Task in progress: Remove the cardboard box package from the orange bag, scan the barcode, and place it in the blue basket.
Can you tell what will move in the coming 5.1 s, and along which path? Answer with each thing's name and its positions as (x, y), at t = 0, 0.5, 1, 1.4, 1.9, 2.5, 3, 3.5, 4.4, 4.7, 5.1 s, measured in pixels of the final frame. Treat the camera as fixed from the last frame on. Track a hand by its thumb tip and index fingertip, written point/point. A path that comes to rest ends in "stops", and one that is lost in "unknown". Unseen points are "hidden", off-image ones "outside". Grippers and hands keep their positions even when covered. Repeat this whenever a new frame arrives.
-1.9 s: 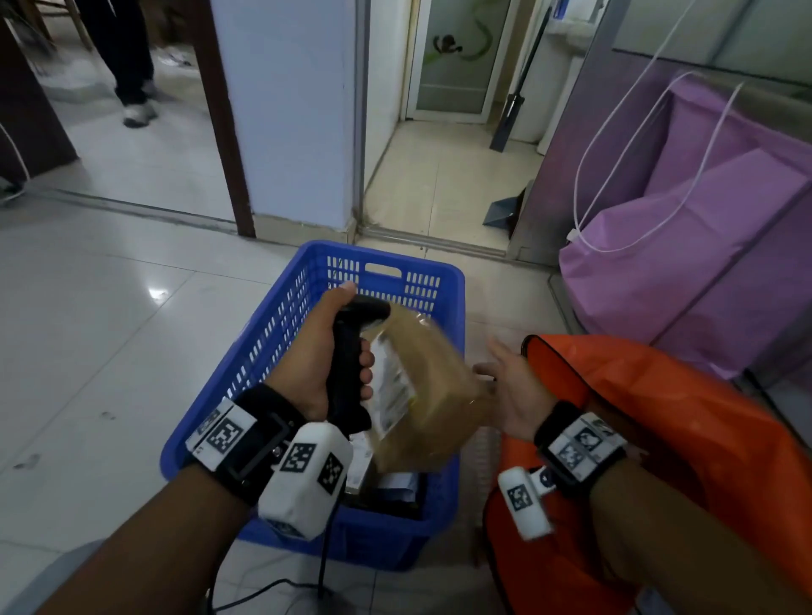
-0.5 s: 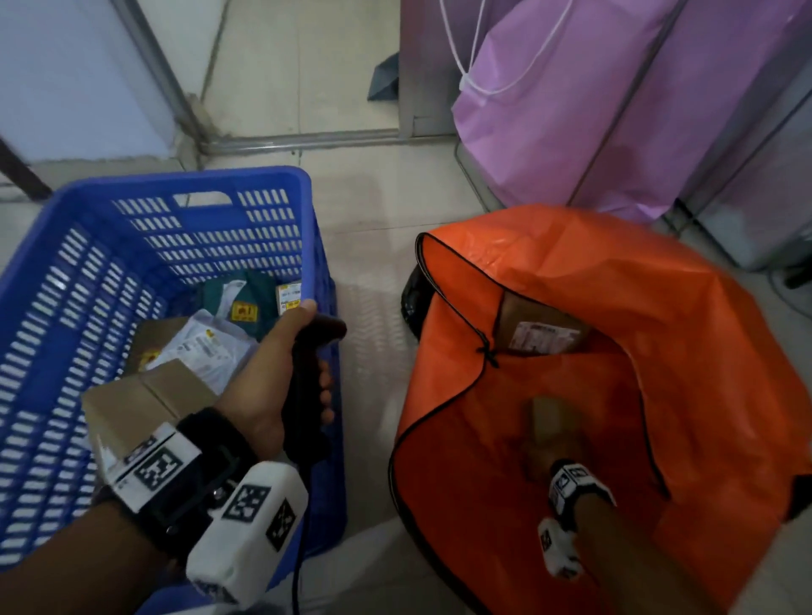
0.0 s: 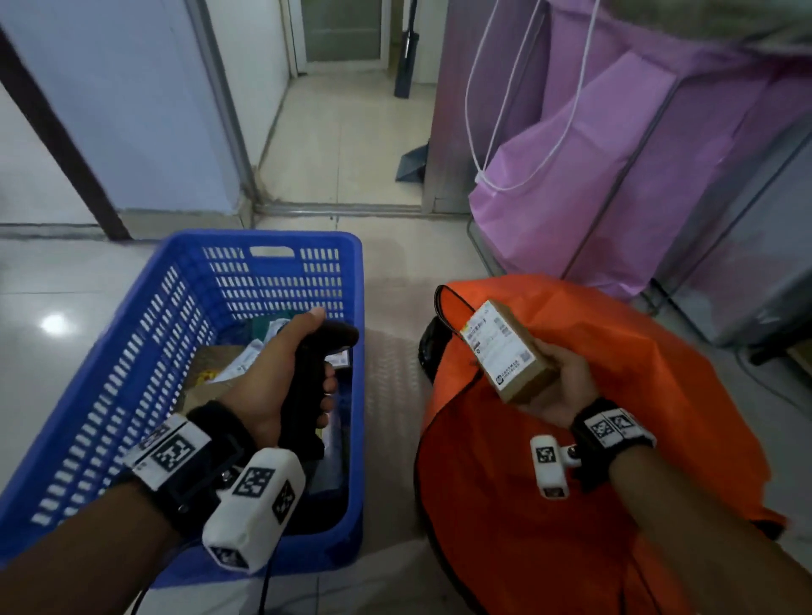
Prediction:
black barcode scanner: (310, 380) (293, 379) (210, 363) (193, 370) (180, 369) (175, 366) (154, 359) (88, 351) (258, 351) (367, 339) (444, 359)
large cardboard box with handwriting: (209, 398) (209, 398) (209, 398) (209, 398) (209, 398) (209, 398) (209, 398) (262, 441) (254, 321) stops
small cardboard box with white label: (506, 350) (389, 335) (337, 330) (328, 335) (311, 339) (307, 342) (202, 511) stops
left hand: (328, 311)/(343, 368) (314, 296)/(319, 373) (225, 277)/(239, 354) (211, 284)/(220, 359) (198, 284)/(213, 355) (186, 280)/(207, 345) (151, 272)/(184, 335) (74, 264)/(117, 319) (263, 296)/(285, 338) (379, 294)/(382, 335) (461, 318)/(461, 353)
right hand: (534, 345)/(506, 348) (441, 302)/(409, 314) (402, 300)/(371, 316) (398, 305)/(368, 321) (384, 308)/(358, 327) (382, 311)/(356, 330) (270, 341)/(297, 364) (208, 451)/(260, 413) (468, 316)/(461, 332) (570, 336)/(558, 345) (539, 390)/(528, 380)

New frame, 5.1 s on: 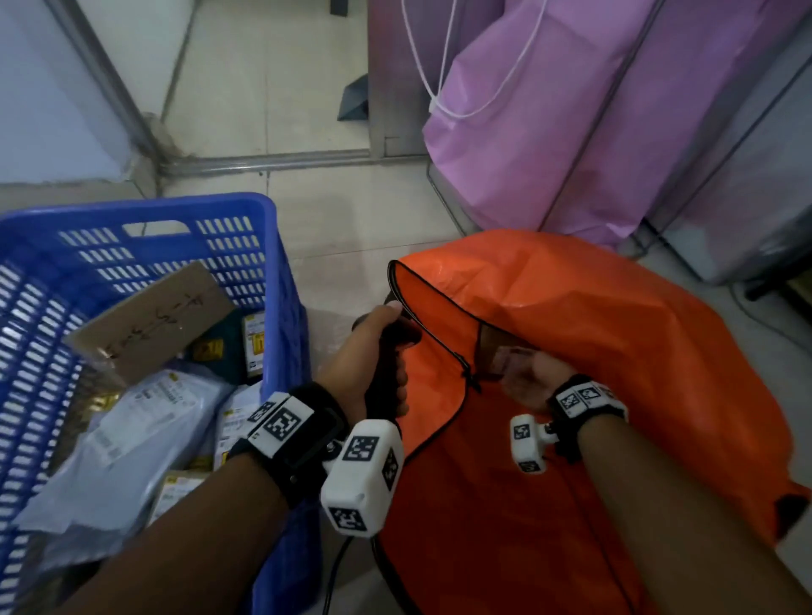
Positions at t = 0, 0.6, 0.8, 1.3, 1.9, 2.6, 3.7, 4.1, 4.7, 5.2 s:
black barcode scanner: (387, 368) (362, 386) (383, 392) (344, 394) (313, 400) (318, 411) outside outside outside outside
cardboard box with red-marked label: (505, 354) (505, 354) (486, 357) (453, 352) (460, 343) (712, 257) (260, 412) (225, 392) (134, 396) (57, 441)
large orange bag: (584, 418) (584, 418) (584, 418) (524, 399) (519, 403) (611, 405) outside stops
left hand: (405, 306)/(412, 353) (390, 325)/(397, 375) (414, 328)/(425, 377) (377, 328)/(384, 381) (347, 326)/(364, 375) (364, 319)/(389, 377) outside/(23, 505) outside outside outside
right hand: (522, 371)/(508, 360) (557, 346)/(556, 352) (505, 341)/(528, 350) (478, 331)/(488, 323) (453, 349)/(467, 346) (749, 161)/(764, 151) (294, 468)/(318, 414) (266, 441)/(292, 399) (196, 427)/(227, 404) (88, 458)/(154, 417)

